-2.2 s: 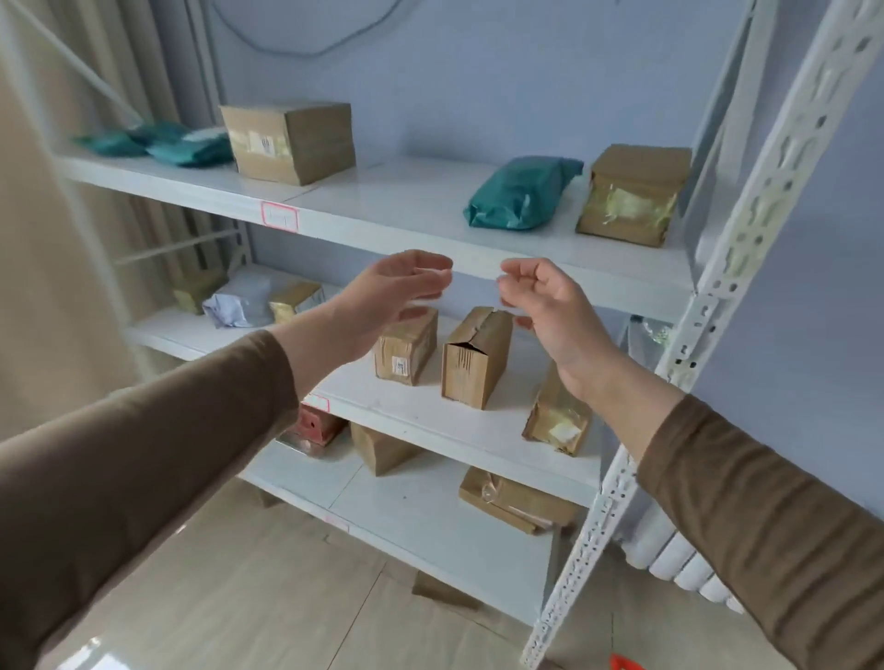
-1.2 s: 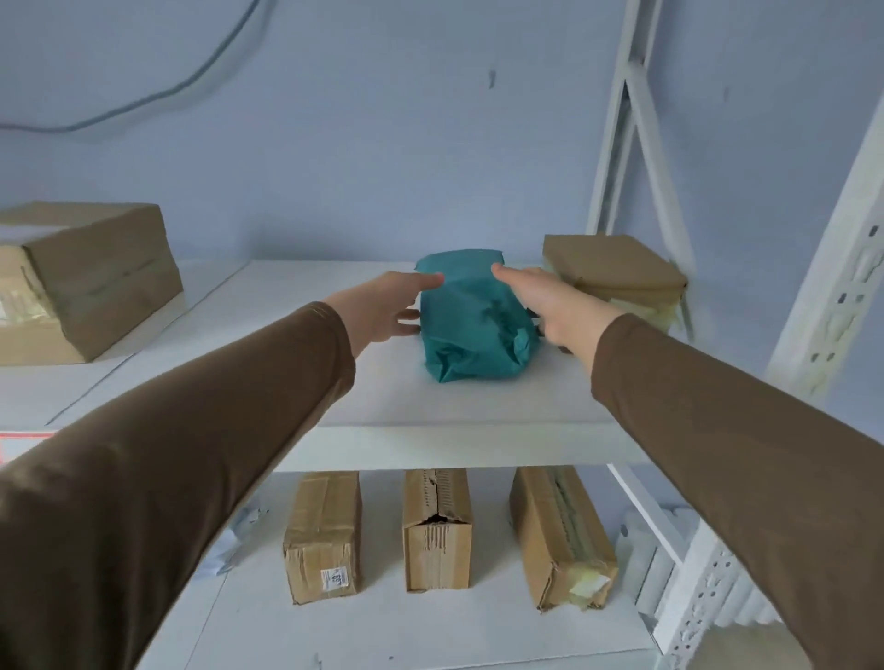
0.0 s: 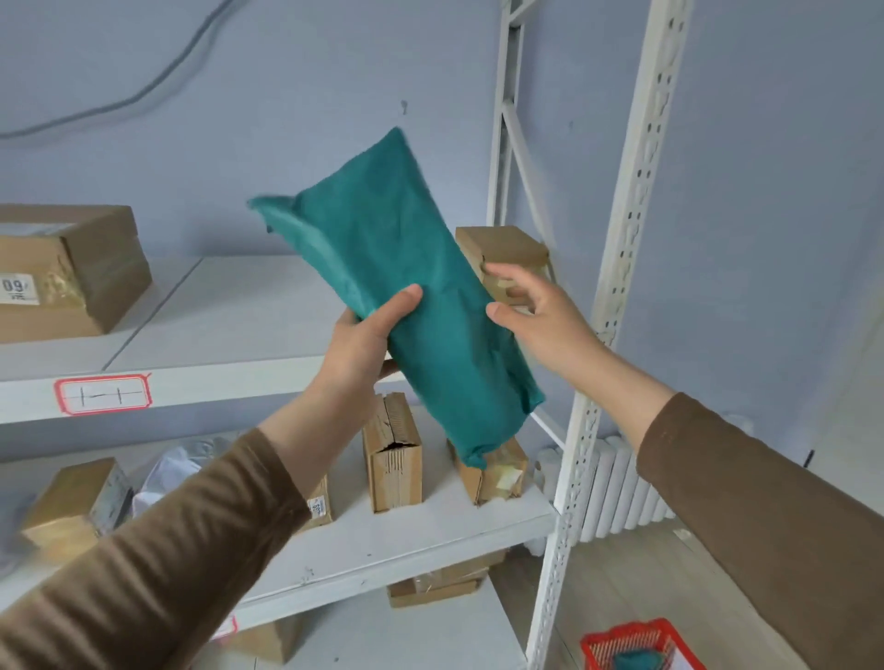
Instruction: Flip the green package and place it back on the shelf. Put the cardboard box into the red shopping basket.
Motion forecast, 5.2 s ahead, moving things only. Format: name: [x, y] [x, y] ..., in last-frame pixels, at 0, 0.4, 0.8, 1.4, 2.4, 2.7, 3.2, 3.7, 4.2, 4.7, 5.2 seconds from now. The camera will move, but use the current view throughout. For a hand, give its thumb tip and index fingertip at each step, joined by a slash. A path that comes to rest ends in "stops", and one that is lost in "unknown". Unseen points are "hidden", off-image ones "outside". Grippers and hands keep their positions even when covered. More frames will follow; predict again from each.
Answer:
green plastic mailer package: [407, 290] [514, 331] [474, 338] [459, 303] [240, 287] stops
cardboard box with handwritten label and yellow tape: [504, 257] [504, 257] [504, 257] [504, 257] [504, 257] [504, 257] [497, 266] [491, 273] [411, 259] [403, 264] [466, 277]
left hand: [419, 288]/[409, 286] [498, 347]/[524, 293] [430, 394]/[440, 345] [438, 343]/[410, 313] [226, 290]/[215, 294] [262, 237]/[227, 212] [473, 236]/[453, 242] [474, 247]/[469, 258] [371, 259]/[405, 265] [370, 293]/[381, 275] [445, 359]/[391, 244]
right hand: [491, 303]/[481, 268] [585, 342]/[571, 358] [506, 383]/[515, 313] [482, 359]/[486, 314] [257, 312]/[263, 286] [308, 253]/[328, 231] [513, 232]/[532, 220] [524, 244]/[525, 257] [431, 256]/[447, 244] [452, 281]/[454, 260] [552, 272]/[524, 258]

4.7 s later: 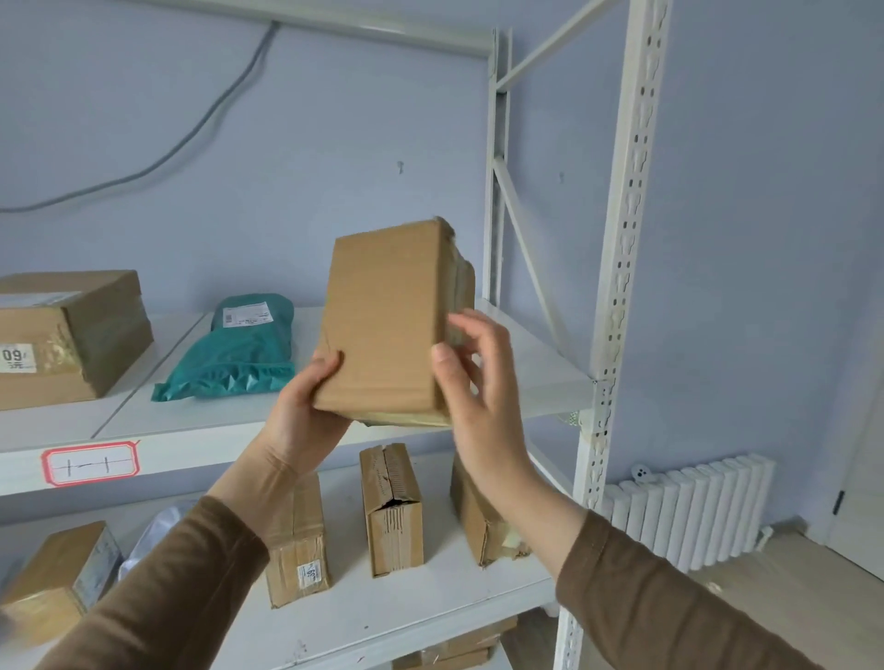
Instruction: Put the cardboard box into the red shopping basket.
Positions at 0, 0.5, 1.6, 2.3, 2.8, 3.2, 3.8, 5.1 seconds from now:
cardboard box with handwritten label and yellow tape: [394, 322] [456, 332] [416, 336] [415, 335] [516, 363] [652, 474] [781, 617] outside
left hand: [357, 356]/[371, 335] [435, 420]/[377, 310] [375, 330]/[418, 337] [343, 341]/[394, 337] [472, 361]/[481, 355] [648, 492]/[640, 472] [763, 609]/[731, 587] outside
right hand: [436, 346]/[439, 323] [538, 333]/[512, 316] [458, 321]/[456, 263] [461, 322]/[436, 328] [567, 382]/[553, 375] [716, 503]/[695, 489] [834, 646]/[839, 656] outside

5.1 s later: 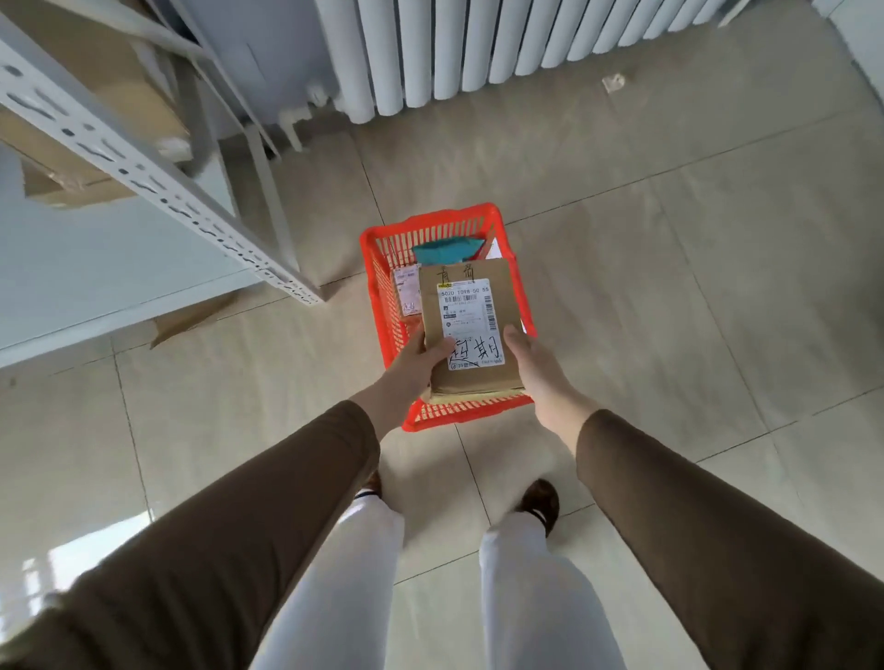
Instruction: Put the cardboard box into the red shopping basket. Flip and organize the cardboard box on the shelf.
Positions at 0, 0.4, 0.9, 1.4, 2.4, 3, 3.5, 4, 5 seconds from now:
cardboard box with handwritten label and yellow tape: [471, 329] [453, 355] [438, 356] [437, 362] stops
left hand: [454, 340]/[449, 323] [439, 361]/[436, 352] [422, 364]/[411, 359] [431, 387]/[406, 366] outside unknown
right hand: [505, 323]/[491, 336] [478, 347]/[469, 354] [458, 359]/[453, 362] [455, 368]/[455, 364] unknown

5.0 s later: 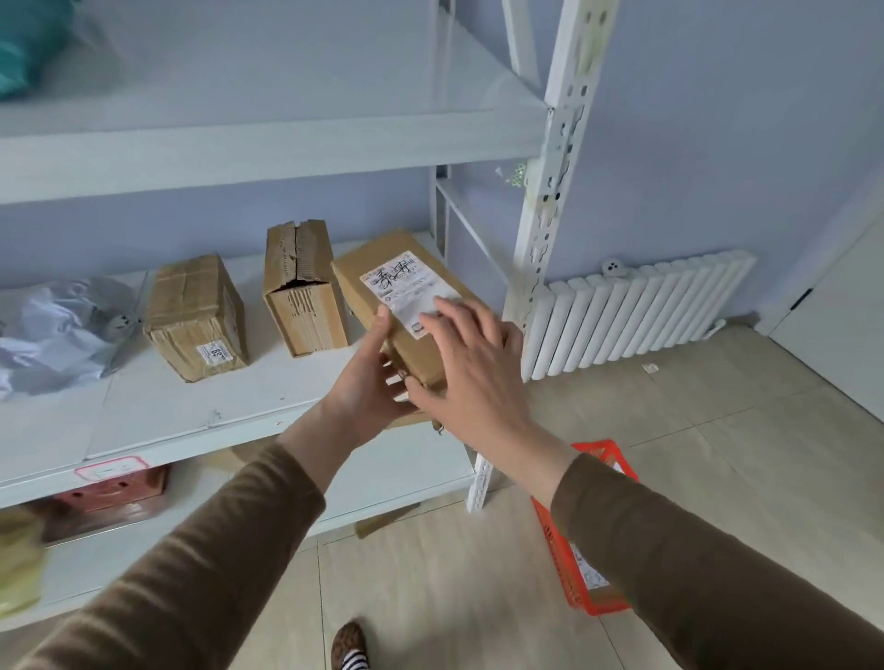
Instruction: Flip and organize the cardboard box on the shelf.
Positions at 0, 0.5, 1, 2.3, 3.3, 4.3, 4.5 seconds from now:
long cardboard box with yellow tape: [407, 307] [419, 322] [478, 351] [414, 286] stops
cardboard box with torn seam: [303, 286] [303, 286] [303, 286] [303, 286] [305, 289] [343, 354] [352, 327]
left hand: [390, 305]/[427, 341] [367, 326]/[418, 331] [460, 405]/[424, 301] [413, 293]/[402, 286] [279, 276]/[265, 286] [295, 353]/[313, 361] [274, 342]/[322, 360]
right hand: [408, 378]/[424, 323] [473, 322]/[471, 303] [484, 401]/[481, 345] [441, 282]/[431, 288] [319, 262]/[342, 268] [328, 300]/[335, 336] [298, 372]/[328, 322]

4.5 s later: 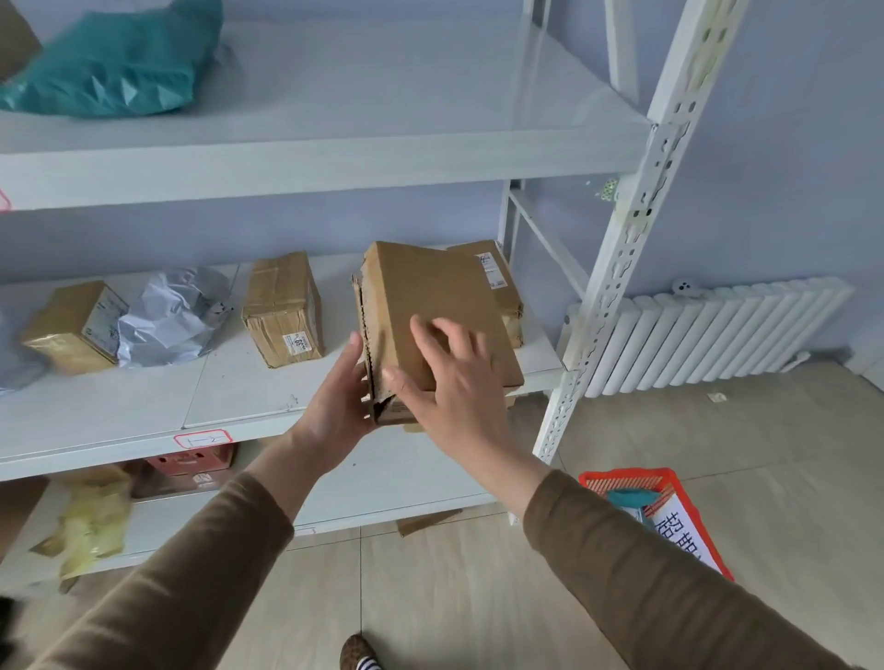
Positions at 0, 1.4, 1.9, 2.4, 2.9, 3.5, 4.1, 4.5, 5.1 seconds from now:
cardboard box with torn seam: [434, 329] [396, 335] [396, 326] [382, 291] stops
wrinkled cardboard box with small sticker: [283, 308] [283, 308] [283, 308] [283, 308] [283, 308] [291, 309] [284, 306] [286, 325] [286, 329]
left hand: [367, 337]/[403, 358] [335, 358]/[368, 362] [355, 323]/[388, 336] [366, 301]/[370, 287] [327, 277]/[314, 265] [269, 303]/[274, 302] [231, 318]/[241, 293] [231, 364]/[227, 335] [215, 353]/[214, 317]
right hand: [391, 367]/[416, 322] [432, 340]/[453, 307] [403, 320]/[406, 316] [401, 286]/[396, 289] [370, 256]/[383, 234] [287, 296]/[301, 300] [313, 312]/[306, 323] [340, 359]/[311, 363] [306, 356]/[299, 368]

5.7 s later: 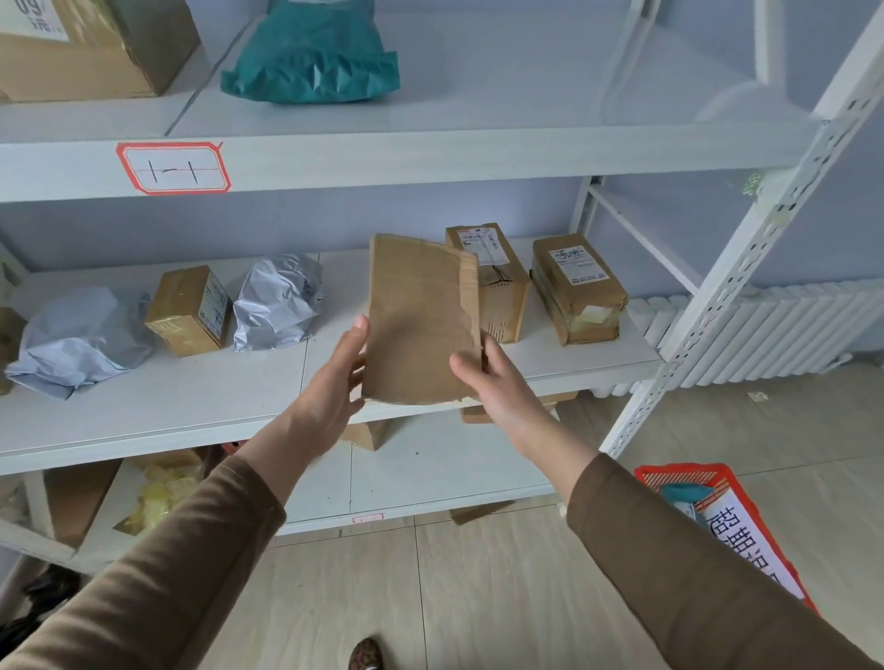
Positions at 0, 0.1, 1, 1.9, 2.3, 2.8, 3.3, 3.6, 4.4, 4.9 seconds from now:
wrinkled cardboard box with small sticker: [423, 321] [406, 328] [439, 343] [381, 289] [388, 299] [386, 290] [385, 278] [383, 277] [375, 294] [375, 294]
left hand: [368, 317]/[394, 322] [350, 322]/[388, 328] [402, 380]/[398, 325] [364, 312]/[371, 278] [371, 313]/[373, 280] [365, 319]/[361, 276] [355, 323]/[344, 268] [355, 321]/[344, 267] [305, 292]/[295, 252] [249, 310]/[254, 300]
right hand: [453, 355]/[458, 333] [454, 374]/[467, 328] [504, 369]/[478, 369] [403, 301]/[400, 292] [405, 301]/[408, 288] [407, 305]/[413, 294] [404, 308]/[415, 291] [402, 309]/[414, 293] [337, 278]/[346, 252] [259, 293]/[279, 288]

